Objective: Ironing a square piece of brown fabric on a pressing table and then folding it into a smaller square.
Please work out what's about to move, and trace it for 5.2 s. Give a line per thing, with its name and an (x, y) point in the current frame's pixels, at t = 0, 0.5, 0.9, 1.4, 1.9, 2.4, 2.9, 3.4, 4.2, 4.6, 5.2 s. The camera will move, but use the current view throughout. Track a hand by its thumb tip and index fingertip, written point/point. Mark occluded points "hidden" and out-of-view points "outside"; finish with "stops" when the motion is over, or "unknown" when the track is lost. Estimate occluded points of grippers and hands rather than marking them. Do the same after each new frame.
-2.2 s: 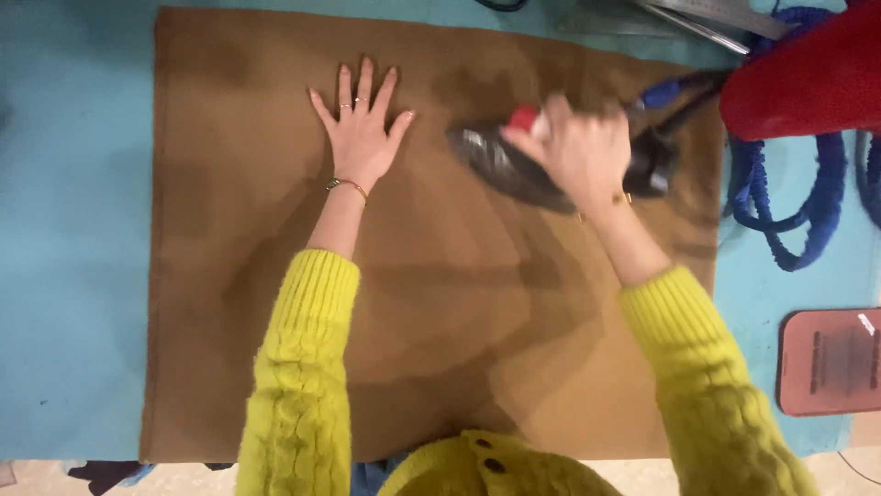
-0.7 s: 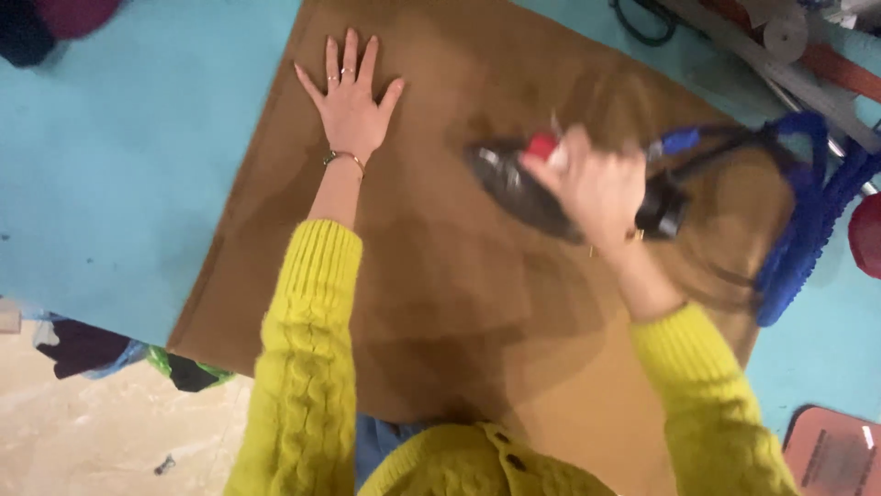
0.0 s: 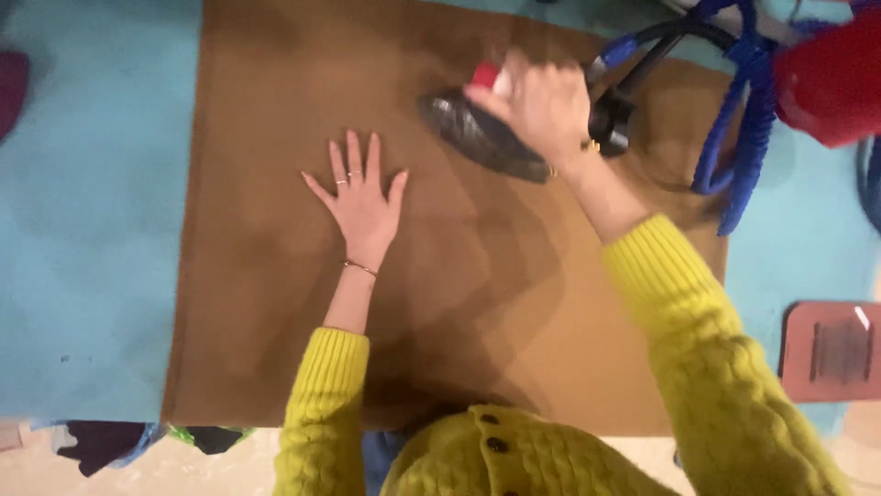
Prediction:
black steam iron with blue hose: (523, 131) (597, 325) (617, 268) (630, 226) (651, 407) (833, 378) (810, 362) stops
brown fabric: (447, 227) (447, 227) (447, 227) (447, 227) (447, 227) (444, 223) (509, 257) (570, 275) (568, 319) (545, 290) (549, 284)
left hand: (404, 173)/(375, 137) (410, 191)/(378, 153) (422, 227)/(397, 189) (248, 319)/(193, 304) (215, 325)/(171, 319) (199, 306)/(176, 316) (361, 404)/(342, 386) outside/(504, 479) (463, 484)/(476, 451) (536, 400)/(542, 368) (538, 377)/(540, 372)
right hand: (466, 96)/(514, 74) (553, 352)/(591, 326) (580, 269)/(628, 256) (590, 208)/(643, 190) (643, 409)/(644, 406) (857, 368)/(878, 337) (734, 364)/(759, 351) (431, 333)/(449, 290) outside/(630, 488) outside (584, 410)/(564, 395)

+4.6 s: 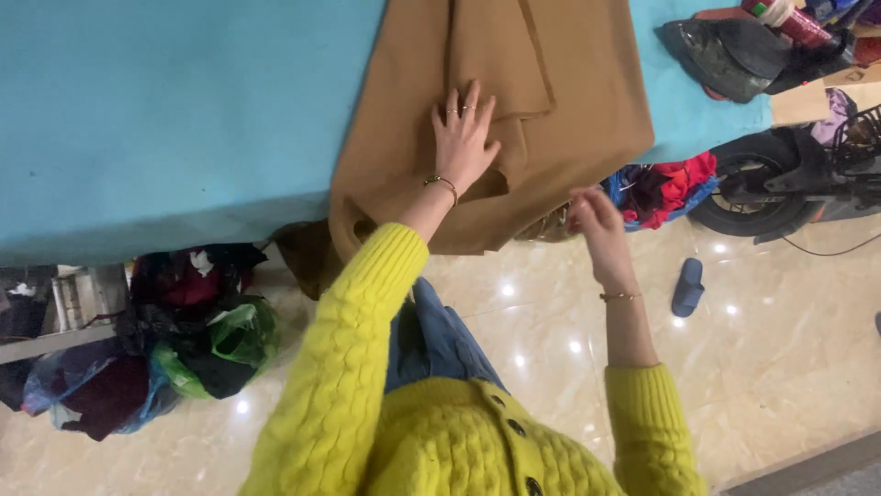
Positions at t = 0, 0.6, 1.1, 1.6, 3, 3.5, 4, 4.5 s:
brown fabric: (493, 110) (494, 102) (496, 95) (500, 96) (489, 95) (488, 76) (488, 77) (500, 81)
left hand: (496, 146)/(488, 97) (490, 115)/(490, 109) (448, 91)/(435, 68) (433, 52)/(421, 53) (300, 28)/(319, 48) (296, 17)/(322, 42) (299, 45)/(336, 41) (391, 63)/outside
right hand: (579, 202)/(571, 196) (535, 122)/(518, 129) (524, 84)/(514, 90) (527, 102)/(534, 105) (581, 110)/(586, 114) (356, 36)/(358, 34) (337, 100)/(335, 39) (465, 115)/(468, 108)

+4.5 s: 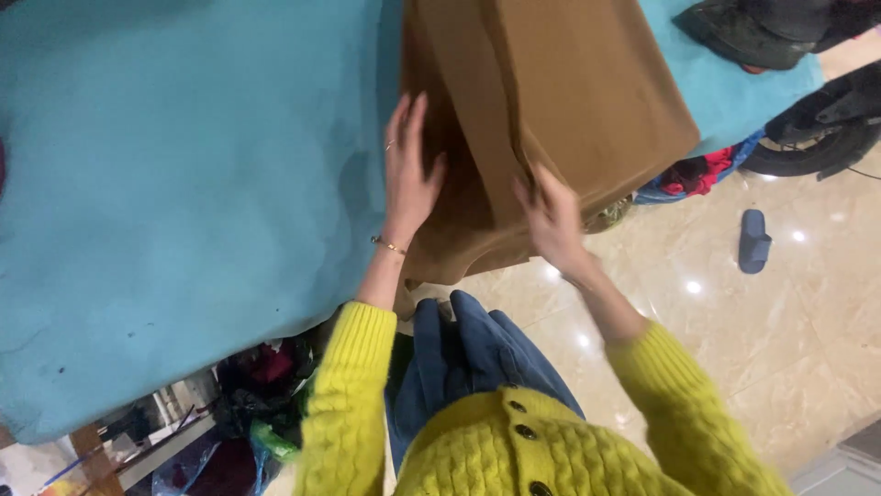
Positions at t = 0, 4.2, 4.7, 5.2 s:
brown fabric: (530, 117) (448, 150) (433, 99) (423, 65)
left hand: (435, 154)/(427, 99) (26, 298)/(31, 291) unknown

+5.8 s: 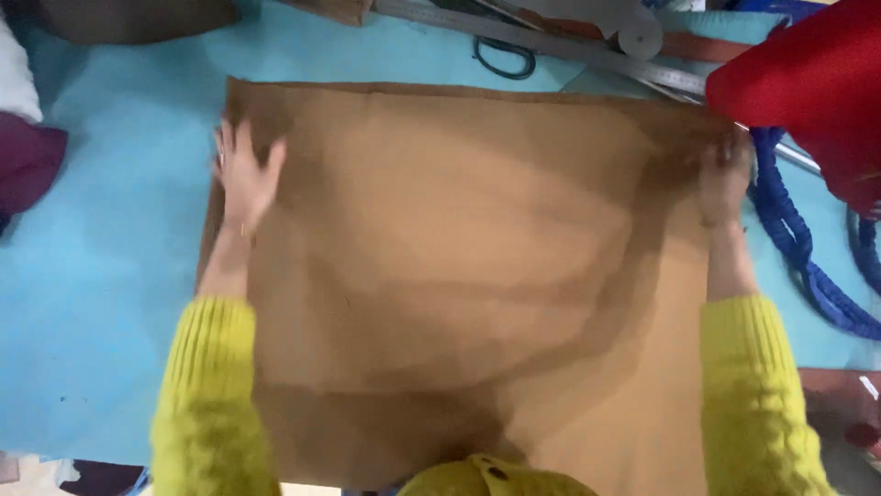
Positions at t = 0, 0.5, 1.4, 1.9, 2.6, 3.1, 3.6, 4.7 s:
brown fabric: (475, 282) (453, 276) (480, 344) (473, 353) (471, 381) (461, 366) (468, 364) (466, 353)
left hand: (278, 147)/(242, 118) (229, 476)/(201, 462) (230, 463)/(231, 440) (208, 475)/(240, 445) (168, 466)/(157, 466) (177, 472)/(184, 477) (168, 481)/(161, 480) (184, 486)/(185, 475)
right hand: (711, 151)/(724, 129) (692, 490)/(733, 489) (654, 491)/(673, 482) (634, 490)/(669, 474) outside outside/(695, 493) outside/(711, 485) outside/(703, 484)

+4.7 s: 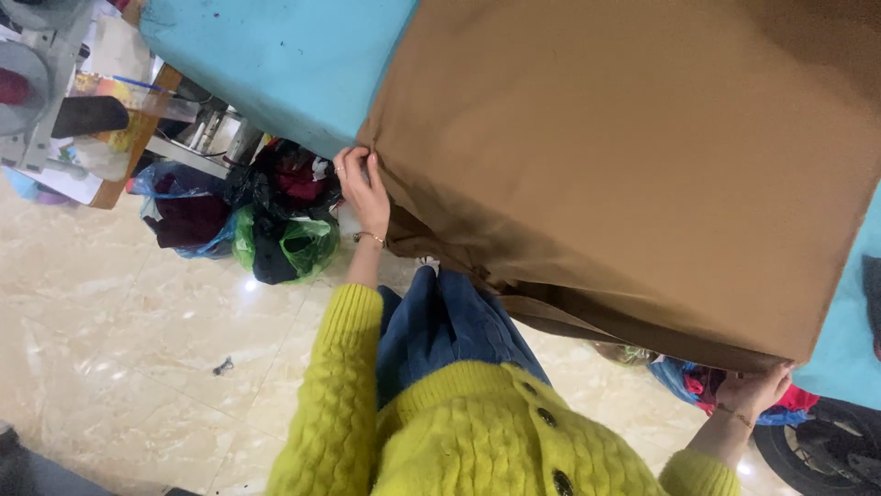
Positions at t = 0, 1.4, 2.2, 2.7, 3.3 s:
brown fabric: (619, 165) (615, 157) (606, 130) (643, 101) (625, 106)
left hand: (369, 155)/(367, 151) (355, 111)/(352, 109) (403, 22)/(385, 42) outside outside
right hand: (795, 359)/(785, 354) (784, 370)/(776, 379) (746, 292)/(771, 283) (768, 230)/(793, 216) (823, 98)/(849, 76)

